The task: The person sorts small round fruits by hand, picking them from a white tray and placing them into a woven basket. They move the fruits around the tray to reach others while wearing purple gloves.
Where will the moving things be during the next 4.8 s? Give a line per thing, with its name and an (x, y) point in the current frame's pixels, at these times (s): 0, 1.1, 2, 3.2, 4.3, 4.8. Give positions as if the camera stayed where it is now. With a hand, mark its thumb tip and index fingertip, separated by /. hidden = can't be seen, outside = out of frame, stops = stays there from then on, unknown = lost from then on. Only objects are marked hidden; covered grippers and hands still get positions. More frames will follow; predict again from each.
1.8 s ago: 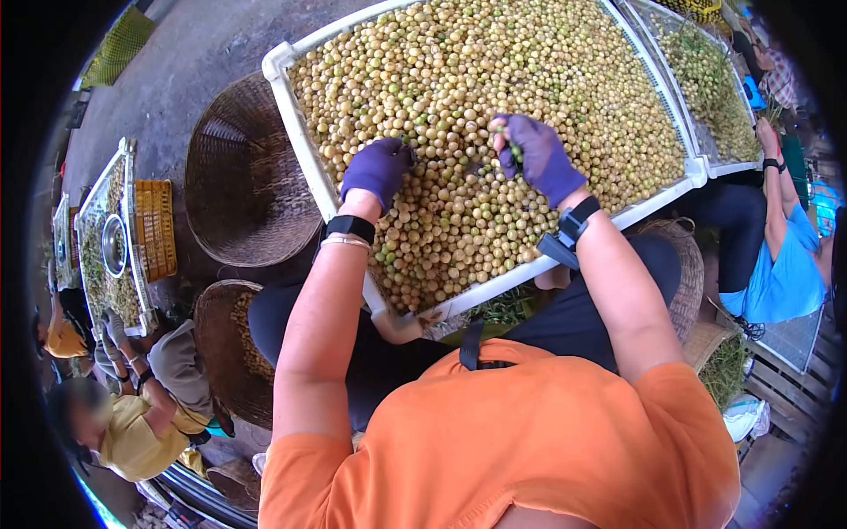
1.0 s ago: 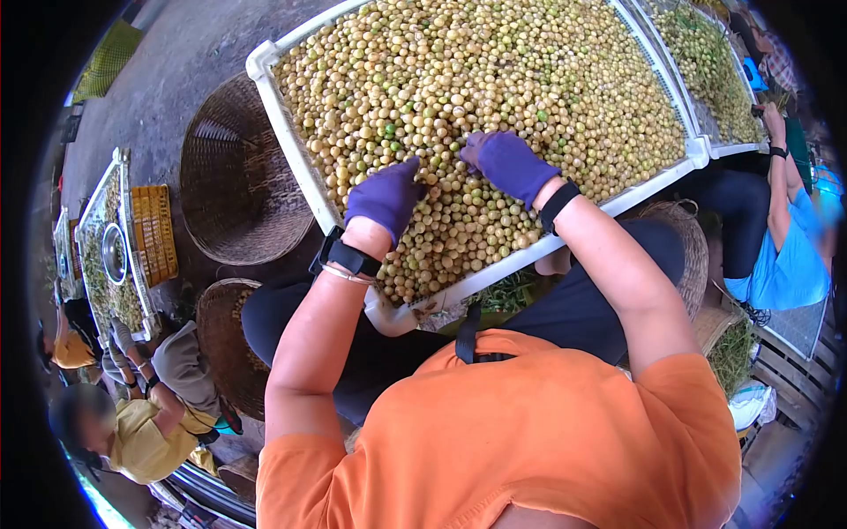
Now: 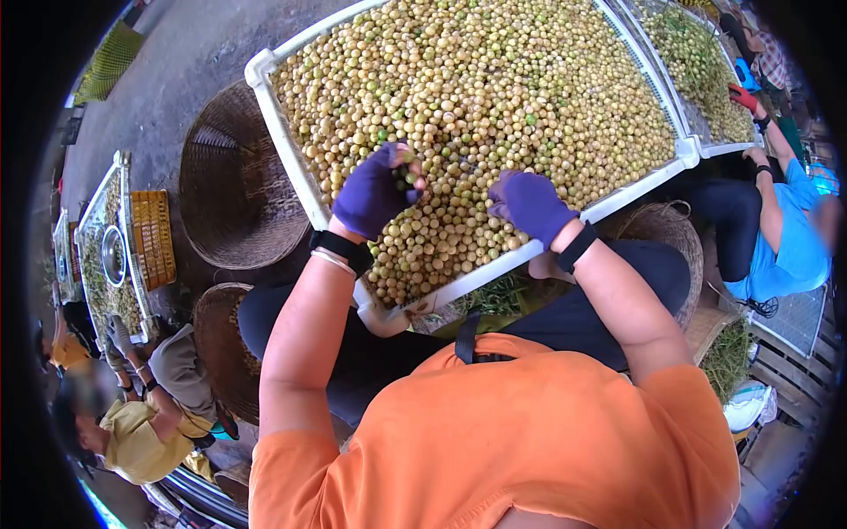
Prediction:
handful of small green fruits: hidden (475, 150) (481, 178) (463, 206) hidden (468, 203)
left hand: (402, 152)/(409, 160) (378, 136)/(374, 141) (474, 191)/(471, 183) (427, 178)/(438, 185) (448, 194)/(465, 178) (414, 181)/(432, 173)
right hand: (492, 204)/(500, 198) (470, 113)/(452, 118) (489, 148)/(469, 149) (479, 172)/(448, 181) (460, 182)/(446, 185) (478, 168)/(459, 174)

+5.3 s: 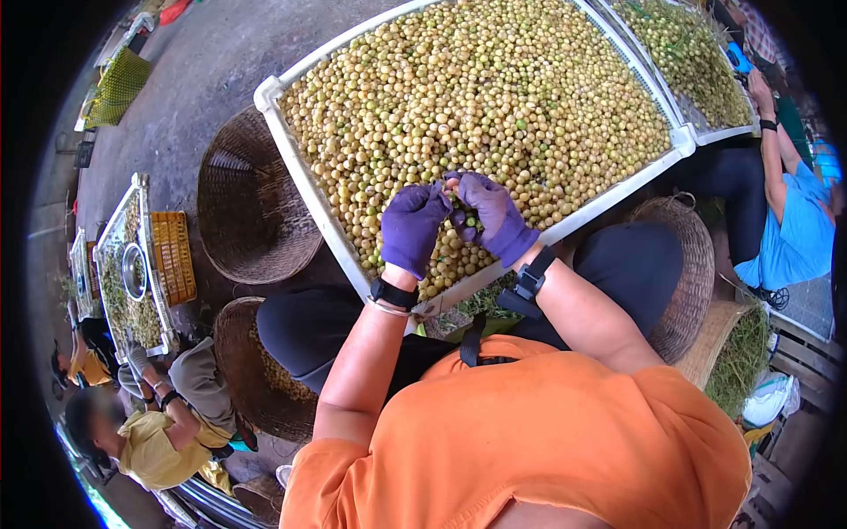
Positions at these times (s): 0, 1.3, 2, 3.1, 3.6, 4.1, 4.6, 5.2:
handful of small green fruits: (464, 216) (534, 209) hidden hidden hidden hidden hidden hidden
left hand: (440, 198)/(442, 197) (494, 249)/(498, 245) (487, 299)/(484, 296) (389, 182)/(381, 188) (431, 222)/(431, 215) (369, 197)/(367, 196) (390, 181)/(389, 183) (398, 182)/(399, 184)
right hand: (460, 181)/(447, 183) (531, 187)/(525, 170) (735, 247)/(732, 235) (419, 167)/(413, 168) (416, 175)/(421, 166) (442, 195)/(442, 182) (440, 198)/(442, 198) (445, 201)/(447, 201)

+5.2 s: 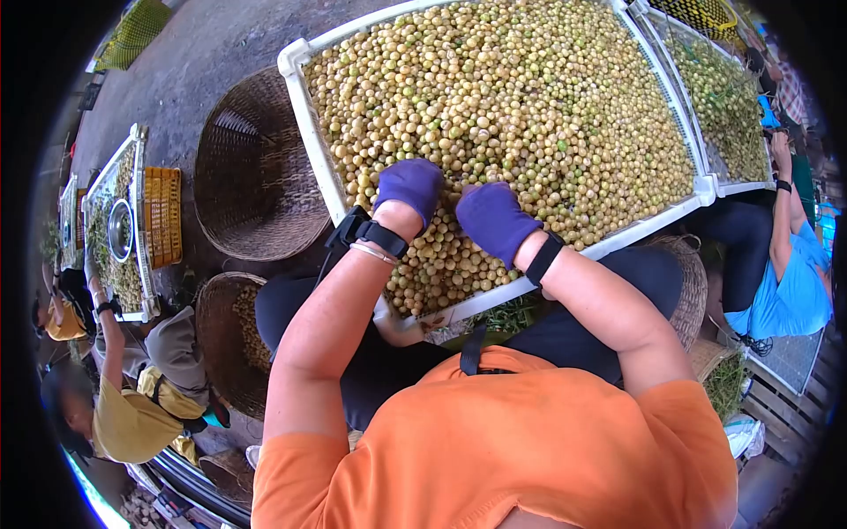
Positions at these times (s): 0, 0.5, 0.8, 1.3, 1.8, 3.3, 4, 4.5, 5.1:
left hand: (426, 181)/(426, 183) (430, 186)/(426, 188) (425, 192)/(424, 192) (407, 152)/(411, 156) (404, 163)/(398, 162) (414, 166)/(421, 158) (407, 173)/(402, 173) (410, 175)/(399, 175) (422, 125)/(426, 131)
right hand: (472, 211)/(474, 211) (480, 167)/(481, 161) (471, 174)/(469, 165) (476, 171)/(479, 166) (465, 166)/(466, 156) (642, 444)/(652, 440) (446, 156)/(452, 155) (438, 175)/(440, 173) (460, 196)/(462, 194)

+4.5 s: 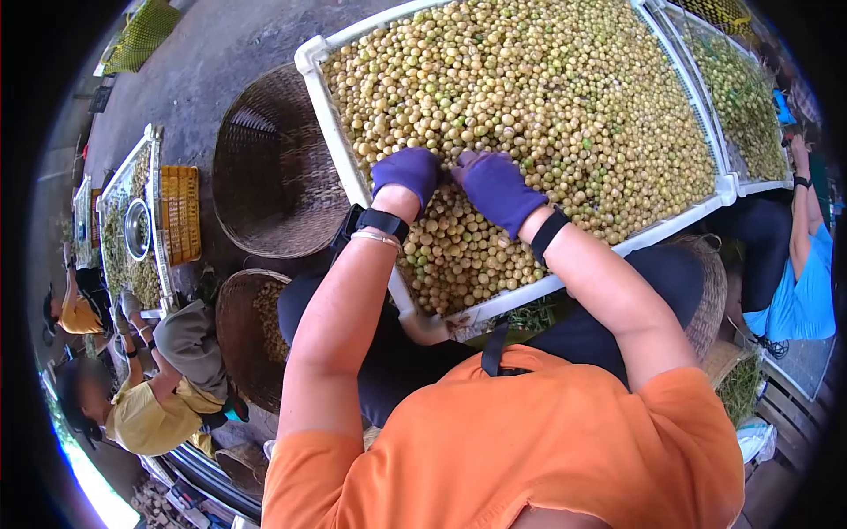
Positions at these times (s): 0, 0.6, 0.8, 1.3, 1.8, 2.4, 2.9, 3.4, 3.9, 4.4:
left hand: (435, 173)/(424, 173) (448, 123)/(452, 129) (468, 154)/(464, 153) (438, 132)/(431, 142) (447, 174)/(440, 174) (518, 300)/(510, 297) (426, 164)/(418, 167) (420, 167)/(410, 166) (407, 187)/(398, 187) (409, 185)/(402, 186)
right hand: (463, 173)/(465, 171) (487, 195)/(488, 192) (537, 124)/(526, 132) (520, 146)/(521, 139) (509, 156)/(514, 152) (512, 156)/(514, 154) (508, 154)/(507, 155) (511, 167)/(514, 163) (512, 153)/(518, 149) (503, 163)/(513, 157)

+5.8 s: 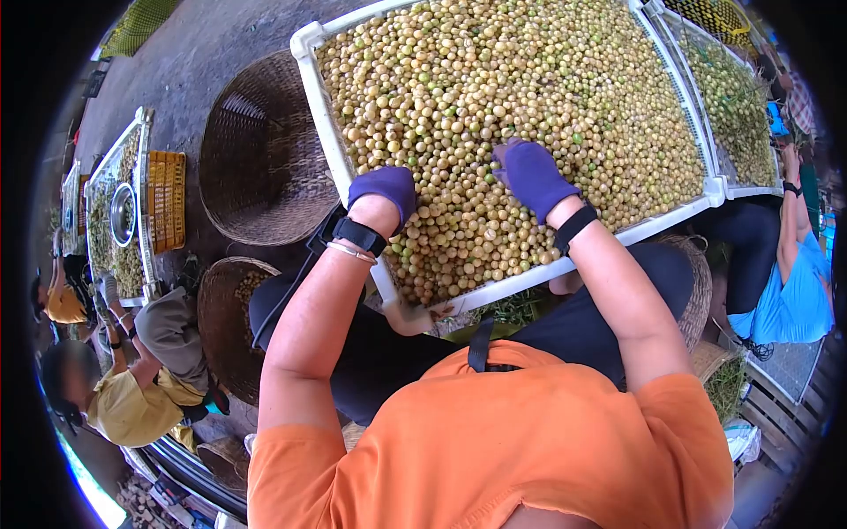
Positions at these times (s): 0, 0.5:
right hand: (502, 168)/(501, 163) (485, 182)/(492, 170)

